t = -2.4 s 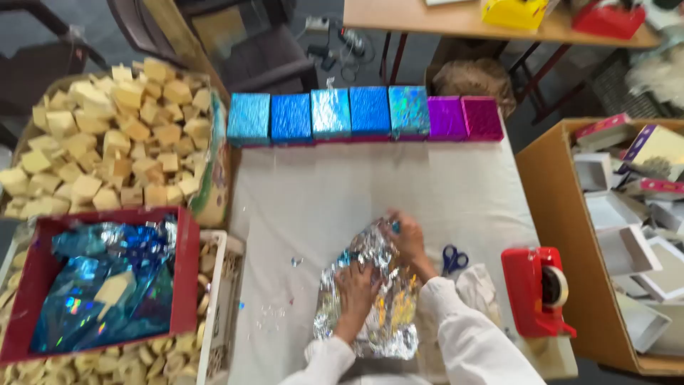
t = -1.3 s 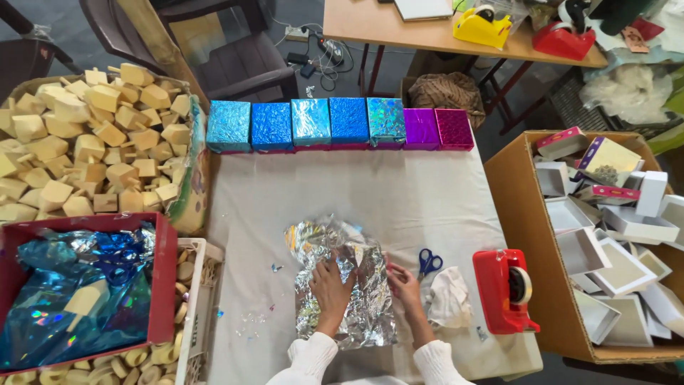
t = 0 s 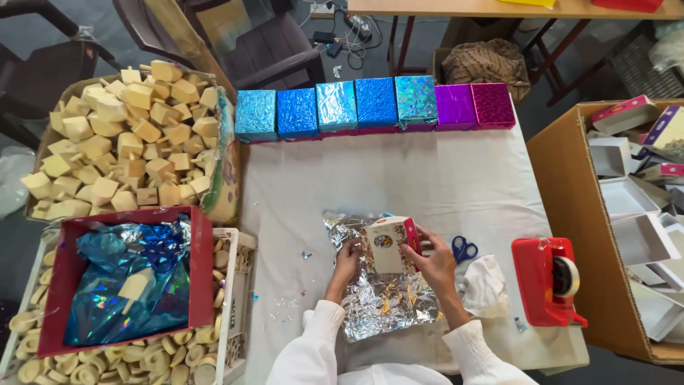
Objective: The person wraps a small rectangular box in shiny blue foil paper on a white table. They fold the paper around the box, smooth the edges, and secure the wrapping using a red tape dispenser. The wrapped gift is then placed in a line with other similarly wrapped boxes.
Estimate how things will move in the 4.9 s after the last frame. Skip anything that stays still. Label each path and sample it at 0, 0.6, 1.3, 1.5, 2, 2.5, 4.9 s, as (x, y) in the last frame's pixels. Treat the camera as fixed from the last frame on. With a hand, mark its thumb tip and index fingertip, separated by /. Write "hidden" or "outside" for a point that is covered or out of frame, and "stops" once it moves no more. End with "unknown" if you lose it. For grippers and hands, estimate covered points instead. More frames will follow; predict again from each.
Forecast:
small white and pink cardboard box: (392, 245) (395, 241) (388, 247) (384, 248) (381, 256) (386, 253) (389, 259)
left hand: (361, 246)/(362, 240) (361, 245)/(355, 236) (320, 249)/(322, 254) (308, 246)/(315, 257) (304, 155)/(266, 134) (362, 231)/(355, 229) unknown
right hand: (403, 247)/(418, 224) (370, 257)/(375, 237) (359, 260)/(362, 232) (352, 261)/(367, 231) (389, 257)/(406, 234) (392, 252)/(408, 237) (403, 248)/(418, 244)

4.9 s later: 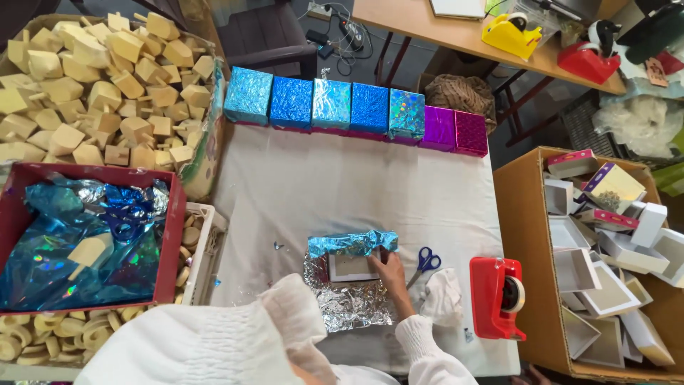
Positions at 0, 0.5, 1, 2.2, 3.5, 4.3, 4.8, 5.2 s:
shiny blue and silver foil sheet: (351, 281) (339, 248) (348, 270) (349, 261) (350, 249) (351, 251) (352, 250) (352, 257)
small white and pink cardboard box: (355, 264) (349, 258) (356, 261) (358, 259) (359, 245) (364, 243) (357, 243) (364, 243)
right hand: (370, 255)/(383, 254) (369, 259)/(379, 252) (370, 259)/(381, 256) (373, 298)/(381, 276) (356, 287)/(362, 270) (344, 285)/(352, 258) stops

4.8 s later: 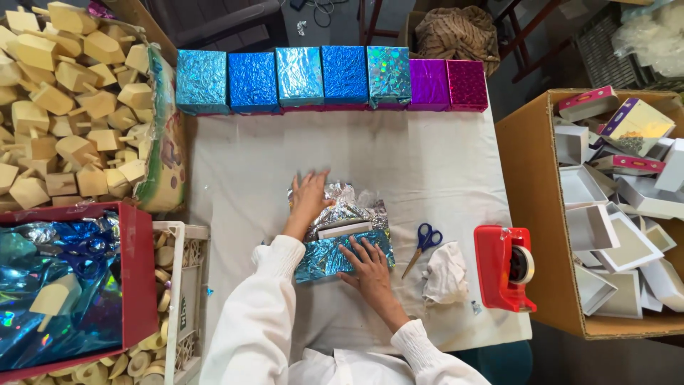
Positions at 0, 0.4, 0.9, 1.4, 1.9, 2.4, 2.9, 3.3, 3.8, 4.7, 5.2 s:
shiny blue and silver foil sheet: (342, 235) (342, 243) (339, 246) (337, 248) (335, 250) (338, 252) (345, 254) (339, 252) (344, 247) (328, 237) (344, 245)
left hand: (335, 200)/(328, 170) (337, 218)/(335, 212) (341, 252)/(339, 244) (337, 259)/(342, 236) (339, 267)/(345, 237) (339, 269)/(345, 242) (344, 272)/(347, 247) (339, 271)/(346, 246) (342, 273)/(345, 243) outside (356, 233)/(353, 208)
right hand: (338, 274)/(341, 245) (337, 275)/(340, 246) (338, 273)/(343, 247) (339, 269)/(344, 244) (342, 273)/(344, 250) (343, 268)/(354, 234) (346, 277)/(346, 237) (352, 274)/(352, 243) (356, 272)/(350, 250) (360, 272)/(354, 259) (356, 269)/(350, 250)

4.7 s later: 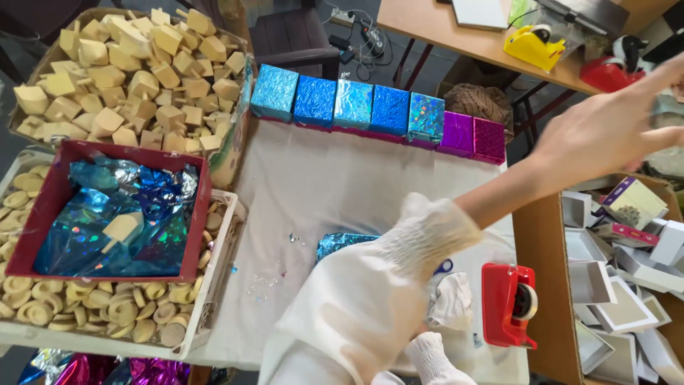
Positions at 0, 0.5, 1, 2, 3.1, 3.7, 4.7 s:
shiny blue and silver foil sheet: (344, 246) (360, 253) stops
left hand: (683, 137)/outside (384, 224)/(384, 206) (327, 245)/(304, 232) (350, 278)/(355, 258) (355, 265)/(353, 262) (354, 264)/(350, 261) (354, 276)/(359, 244)

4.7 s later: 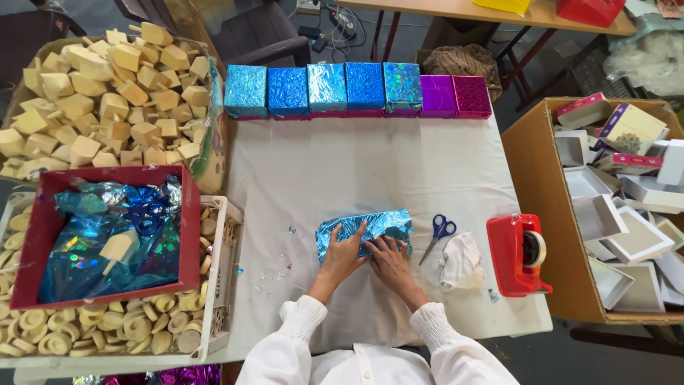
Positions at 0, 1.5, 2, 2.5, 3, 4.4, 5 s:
left hand: (366, 256)/(364, 223) (360, 244)/(346, 211) (360, 244)/(349, 219) (358, 244)/(351, 228) (357, 247)/(350, 231) (299, 210)/(287, 203) (308, 213)/(312, 211)
right hand: (370, 259)/(365, 243) (381, 232)/(387, 220) (369, 242)/(370, 229) (360, 245)/(362, 236) (358, 251)/(361, 237) (369, 250)/(366, 241) (370, 251)/(367, 243)

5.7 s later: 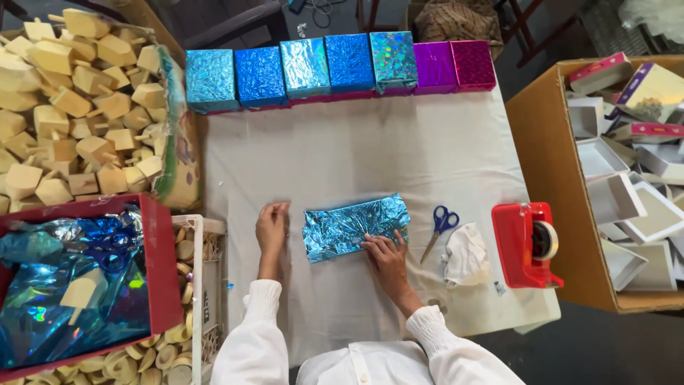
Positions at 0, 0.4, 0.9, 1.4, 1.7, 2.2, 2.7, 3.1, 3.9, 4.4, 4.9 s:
left hand: (285, 205)/(288, 204) (354, 255)/(356, 235) (352, 249)/(354, 238) (353, 250)/(354, 240) (334, 260)/(325, 250) (372, 247)/(370, 224) (368, 239)/(373, 212) (367, 233)/(375, 213) (377, 239)/(382, 212) stops
right hand: (367, 251)/(364, 243) (366, 250)/(364, 242) (372, 252)/(369, 240) (372, 247)/(379, 221) (372, 247)/(377, 225) (375, 248)/(377, 227) (374, 248)/(385, 219) (474, 241)/(484, 232) (566, 258)/(562, 258) (555, 262)/(551, 260) (572, 259)/(568, 255)

